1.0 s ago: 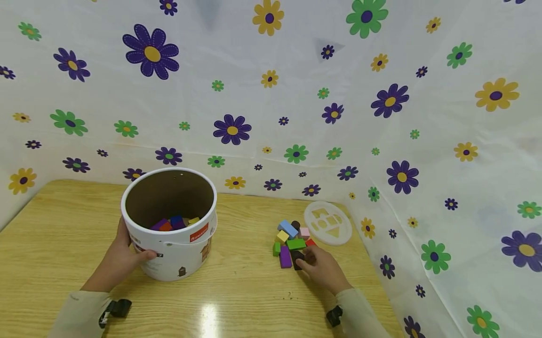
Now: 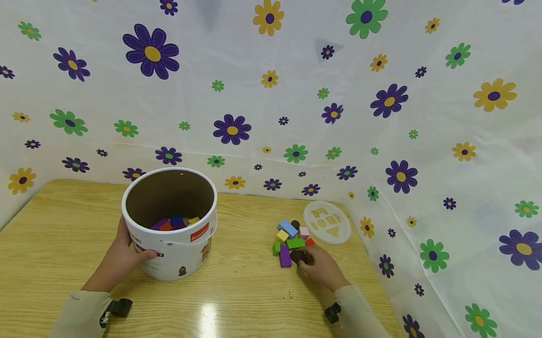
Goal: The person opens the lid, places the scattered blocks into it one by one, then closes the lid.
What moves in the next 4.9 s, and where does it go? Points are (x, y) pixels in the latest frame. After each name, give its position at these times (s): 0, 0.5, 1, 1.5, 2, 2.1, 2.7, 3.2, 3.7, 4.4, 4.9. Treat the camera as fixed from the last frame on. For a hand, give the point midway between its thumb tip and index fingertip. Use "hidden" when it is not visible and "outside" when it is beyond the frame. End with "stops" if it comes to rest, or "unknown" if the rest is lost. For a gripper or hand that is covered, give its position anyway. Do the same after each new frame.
dark brown block: (298, 256) (297, 258) (293, 258) (293, 259) (294, 257) (294, 253) (267, 211) (194, 200) hidden hidden hidden
right hand: (299, 255) (301, 258) (298, 258) (299, 258) (299, 256) (300, 253) (273, 212) (209, 203) (191, 204) (250, 211) (279, 247)

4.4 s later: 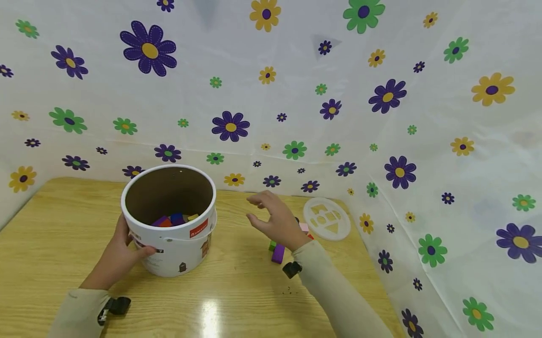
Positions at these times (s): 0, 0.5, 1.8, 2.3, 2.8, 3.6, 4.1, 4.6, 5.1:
purple rectangular block: (278, 253) (278, 253) (285, 253) (287, 254) (291, 248) (270, 211) (239, 192) (200, 190) (177, 191)
right hand: (249, 207) (278, 244) (291, 257) (294, 258) (298, 248) (278, 214) (250, 198) (215, 194) (195, 194)

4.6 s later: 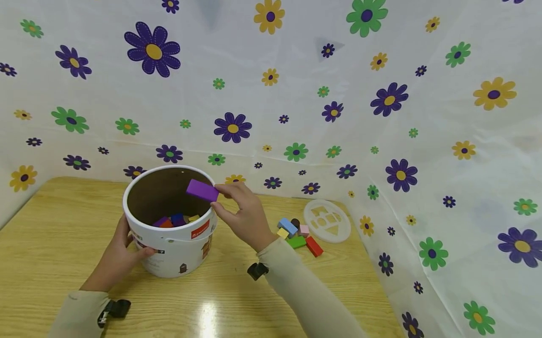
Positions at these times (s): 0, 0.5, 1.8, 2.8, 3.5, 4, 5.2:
purple rectangular block: (202, 191) (179, 192) hidden hidden hidden hidden hidden
small green block: (274, 246) (274, 246) (274, 246) (274, 245) (275, 242) (274, 235) (245, 200)
right hand: (217, 195) (197, 195) (271, 221) (275, 243) (276, 240) (275, 232) (249, 200)

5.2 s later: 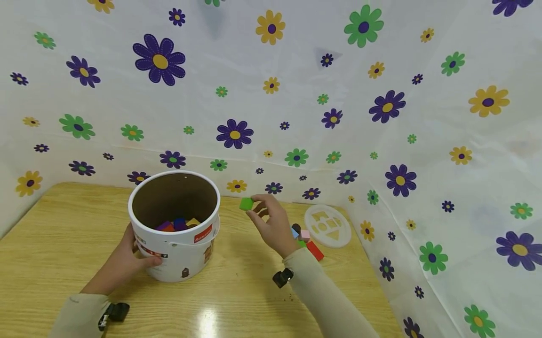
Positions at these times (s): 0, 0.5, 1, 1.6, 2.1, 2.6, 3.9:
small green block: (246, 204) (217, 193) (190, 194) (186, 199) hidden hidden hidden
right hand: (251, 204) (222, 195) (198, 195) (194, 198) (197, 202) (253, 211) (305, 245)

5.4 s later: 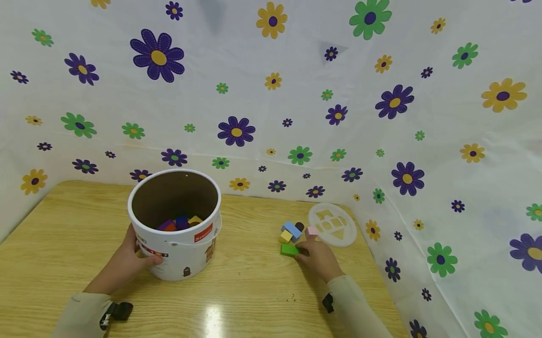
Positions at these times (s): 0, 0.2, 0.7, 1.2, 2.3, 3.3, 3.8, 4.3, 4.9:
long green rectangular block: (290, 250) (290, 249) (288, 249) (280, 223) (233, 198) (183, 204) (181, 207) (191, 207) hidden
right hand: (296, 250) (296, 250) (295, 248) (287, 224) (244, 198) (196, 201) (192, 203) stops

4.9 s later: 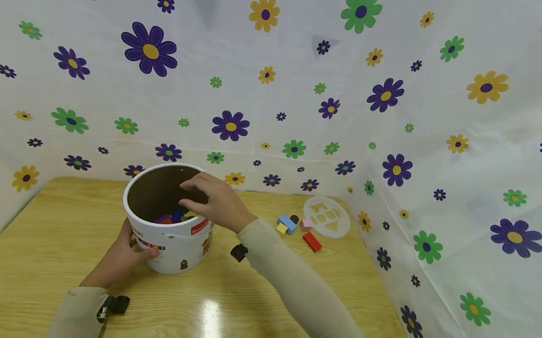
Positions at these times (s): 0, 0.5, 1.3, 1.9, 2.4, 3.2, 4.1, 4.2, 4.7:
red rectangular block: (312, 241) (312, 241) (312, 241) (312, 242) (309, 235) (292, 221) (234, 192) (223, 190) (194, 184)
right hand: (187, 196) (249, 199) (318, 245) (317, 246) (315, 237) (298, 223) (247, 195) (237, 193) (210, 186)

